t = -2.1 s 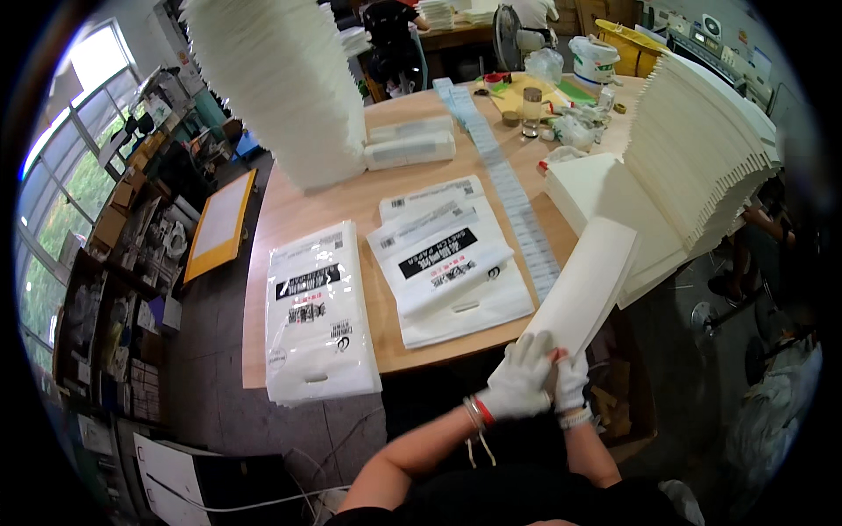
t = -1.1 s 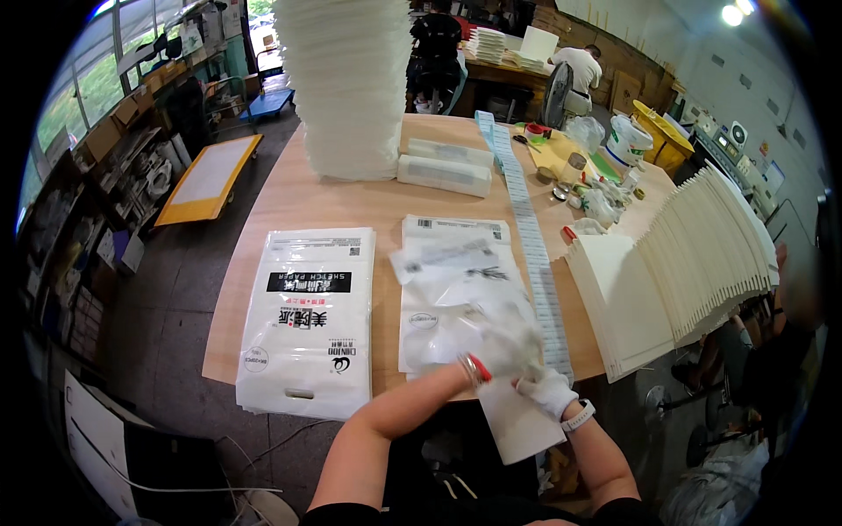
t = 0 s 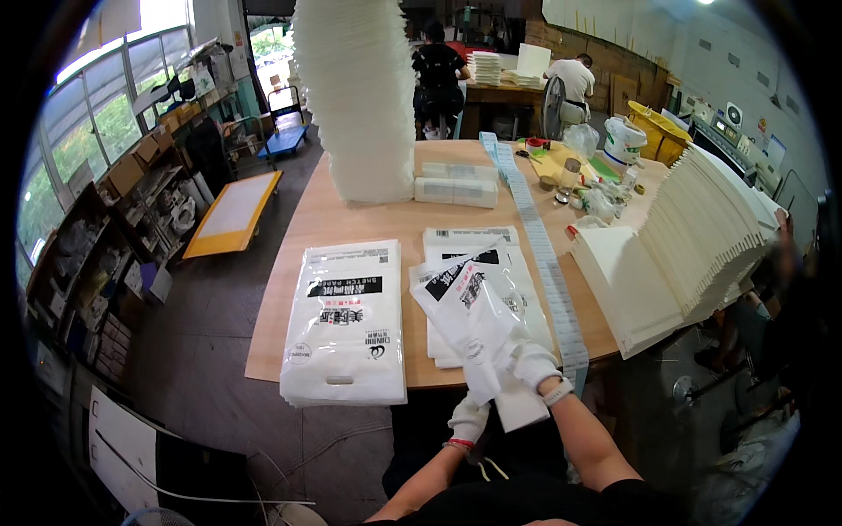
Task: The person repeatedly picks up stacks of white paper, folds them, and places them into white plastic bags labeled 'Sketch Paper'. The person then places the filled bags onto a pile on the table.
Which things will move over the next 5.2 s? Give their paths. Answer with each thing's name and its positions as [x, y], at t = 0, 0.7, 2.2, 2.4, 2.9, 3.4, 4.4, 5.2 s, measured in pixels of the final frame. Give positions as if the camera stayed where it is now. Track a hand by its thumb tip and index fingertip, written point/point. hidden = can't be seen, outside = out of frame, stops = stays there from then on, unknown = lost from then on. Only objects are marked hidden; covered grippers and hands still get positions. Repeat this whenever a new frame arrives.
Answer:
stack of white paper: [504, 368] [515, 328] hidden hidden hidden hidden hidden hidden
white Sketch Paper plastic bag: [471, 309] [507, 312] [506, 339] [498, 341] [499, 340] [495, 337] [496, 339] [487, 344]
long blue strip of labels: [541, 247] [541, 247] [541, 247] [541, 247] [541, 247] [541, 247] [541, 247] [540, 278]
left hand: [486, 400]/[484, 394] [497, 403]/[495, 401] [447, 420]/[438, 423] [492, 429]/[488, 419] [504, 410]/[505, 412] [530, 404]/[525, 413] [438, 402]/[426, 399] [562, 375]/[560, 378]
right hand: [502, 356]/[508, 349] [506, 353]/[510, 344] [555, 382]/[554, 390] [542, 381]/[545, 392] [539, 383]/[542, 393] [533, 383]/[533, 391] [537, 407]/[539, 412] [579, 380]/[583, 365]

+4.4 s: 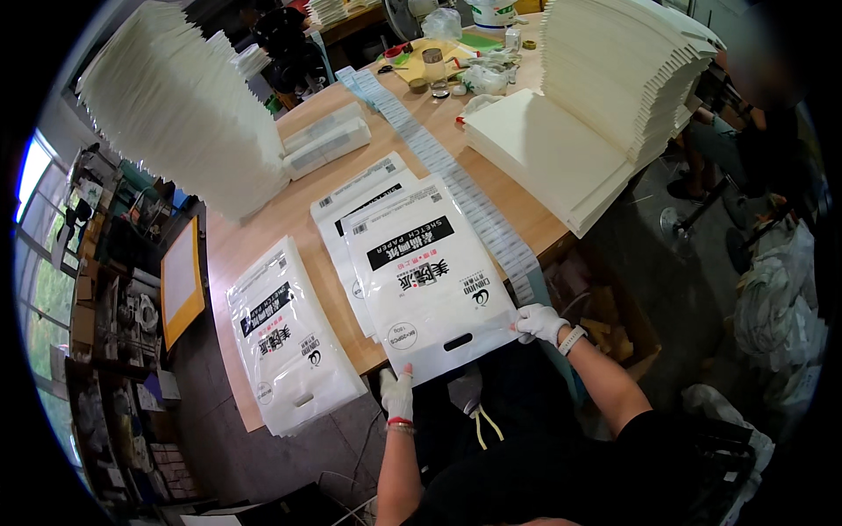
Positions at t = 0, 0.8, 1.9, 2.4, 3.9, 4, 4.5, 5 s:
white Sketch Paper plastic bag: [428, 279] [422, 287] [422, 287] [422, 287] [280, 337] [281, 328] [281, 340] [281, 340]
stack of white paper: hidden hidden hidden hidden hidden hidden [543, 149] [537, 194]
long blue strip of labels: [450, 171] [450, 184] [430, 167] stops
left hand: [406, 366]/[396, 366] [518, 285]/[517, 289] [410, 409]/[406, 406] [418, 397]/[416, 394] [268, 412]/[273, 407] [269, 407]/[271, 405] [373, 421]/[374, 417] [504, 262]/[528, 263]
right hand: [510, 325]/[515, 329] [540, 282]/[539, 262] [371, 242]/[372, 242] [374, 237]/[375, 239] [328, 352]/[338, 347] [330, 345]/[339, 341] [577, 209]/[571, 180] [549, 269]/[552, 264]

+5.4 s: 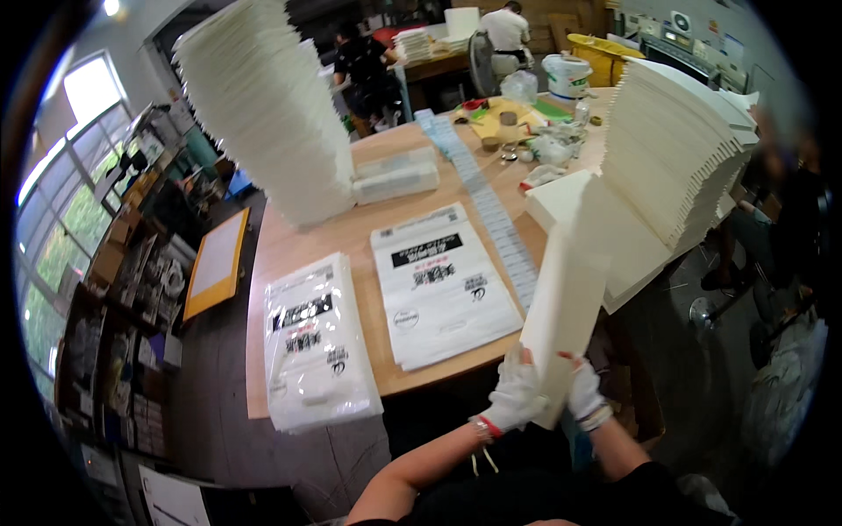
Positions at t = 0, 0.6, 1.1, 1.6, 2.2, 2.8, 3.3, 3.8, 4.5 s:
stack of white paper: [563, 316] [548, 323] [488, 335] [474, 309] [460, 303] [497, 309] hidden hidden hidden
white Sketch Paper plastic bag: [441, 285] [440, 281] [427, 268] [430, 270] [430, 273] [473, 281] [474, 309] [477, 314] [467, 333]
left hand: [543, 394]/[524, 347] [464, 304]/[460, 313] [468, 264]/[465, 266] [450, 323]/[423, 298] [454, 330]/[457, 335] [467, 362]/[464, 353] [486, 381]/[491, 385] [447, 401]/[435, 395] [500, 380]/[502, 378]
right hand: [568, 357]/[563, 350] [562, 371]/[564, 355] [494, 342]/[506, 332] [487, 302]/[481, 300] [462, 296]/[478, 287] [492, 302]/[502, 291] [504, 372]/[506, 360] [496, 386]/[494, 370] [571, 332]/[574, 332]

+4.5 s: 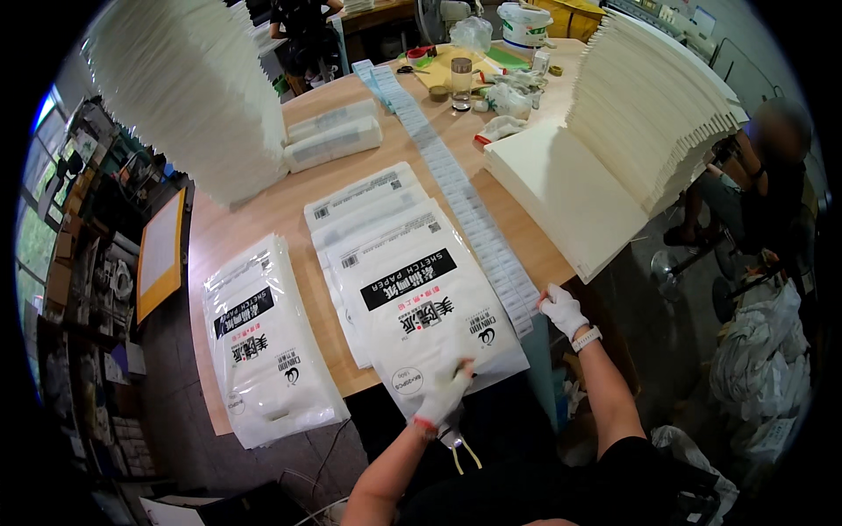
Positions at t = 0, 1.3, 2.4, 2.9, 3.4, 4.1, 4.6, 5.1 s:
white Sketch Paper plastic bag: [424, 313] [424, 313] [418, 319] [248, 346] [263, 348] stops
stack of white paper: hidden hidden hidden hidden [555, 195] [576, 207] [530, 299] [511, 310]
left hand: [469, 367]/[470, 364] [401, 428]/[392, 422] [396, 405]/[402, 406] [222, 428]/[223, 414] [277, 456]/[283, 452] [510, 344]/[516, 337] [515, 385]/[496, 343] [422, 301]/[415, 305]
right hand: [539, 304]/[542, 304] [360, 257]/[361, 258] [466, 297]/[475, 289] [311, 360]/[319, 355] [475, 309]/[477, 305] [578, 284]/[585, 284] [536, 345]/[531, 335] [538, 354]/[542, 338]

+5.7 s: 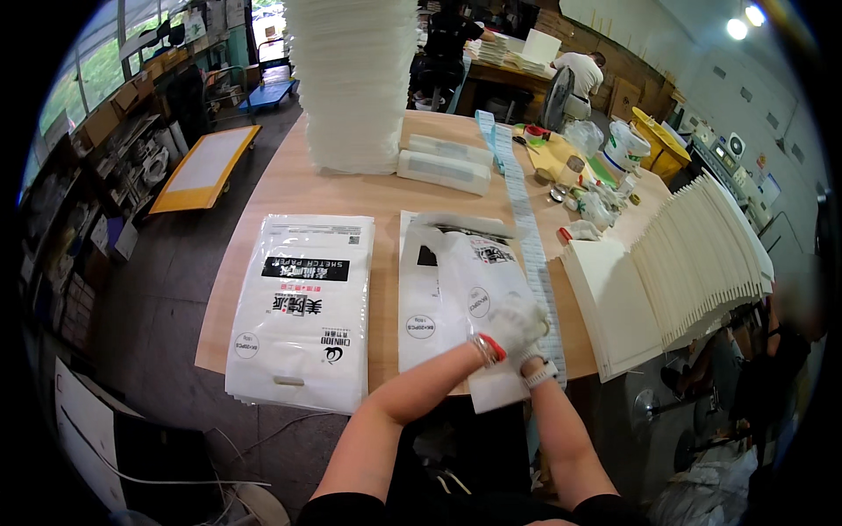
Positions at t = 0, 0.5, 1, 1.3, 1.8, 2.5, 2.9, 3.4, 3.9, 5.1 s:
stack of white paper: [497, 355] [505, 339] [523, 349] hidden hidden hidden hidden hidden hidden hidden
white Sketch Paper plastic bag: [484, 289] [503, 272] [517, 264] [499, 316] [477, 337] [468, 354] [468, 354] [468, 354] [468, 353] [465, 360]
long blue strip of labels: [524, 224] [524, 224] [524, 224] [524, 224] [524, 224] [524, 224] [540, 291] [541, 284] [534, 255] [534, 255]
left hand: [541, 324]/[531, 320] [451, 357]/[448, 330] [500, 351]/[483, 327] [484, 402]/[480, 400] [444, 423]/[449, 419] [428, 457]/[431, 452] [543, 396]/[541, 399] [551, 393]/[550, 398] [435, 438]/[433, 431] [421, 442]/[416, 444]
right hand: [490, 337]/[501, 328] [520, 309]/[529, 299] [535, 315]/[543, 304] [512, 369]/[520, 356] [483, 392]/[486, 382] [550, 406]/[557, 405] [561, 403]/[571, 383] [571, 411]/[571, 408] [456, 296]/[452, 297] [431, 284]/[440, 275]

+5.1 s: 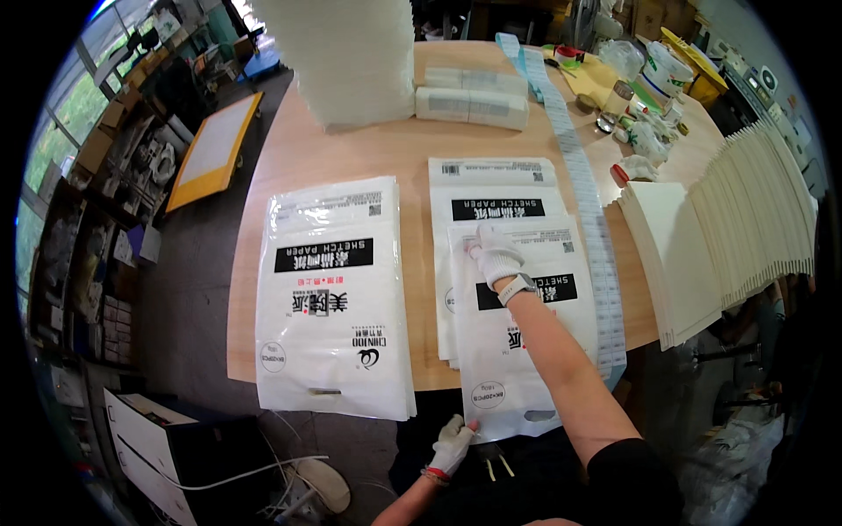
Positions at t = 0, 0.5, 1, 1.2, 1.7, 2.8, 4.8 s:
white Sketch Paper plastic bag: [520, 329] [531, 337] [322, 291] [331, 296] stops
stack of white paper: hidden hidden [685, 268] [685, 268] [684, 261] [645, 355] [545, 326]
white Sketch Paper plastic bag: hidden hidden [511, 257] [511, 257] [511, 257] [511, 257] [535, 291]
left hand: [475, 422]/[469, 423] [489, 415]/[483, 417] [254, 360]/[259, 350] [264, 365]/[272, 359] [400, 424]/[402, 416] [581, 405]/[581, 368] [546, 371]/[550, 368]
right hand: [476, 243]/[485, 230] [581, 372]/[577, 368] [381, 337]/[389, 333] [418, 342]/[424, 337] [668, 331]/[679, 306] [608, 383]/[614, 371] [549, 360]/[556, 342]

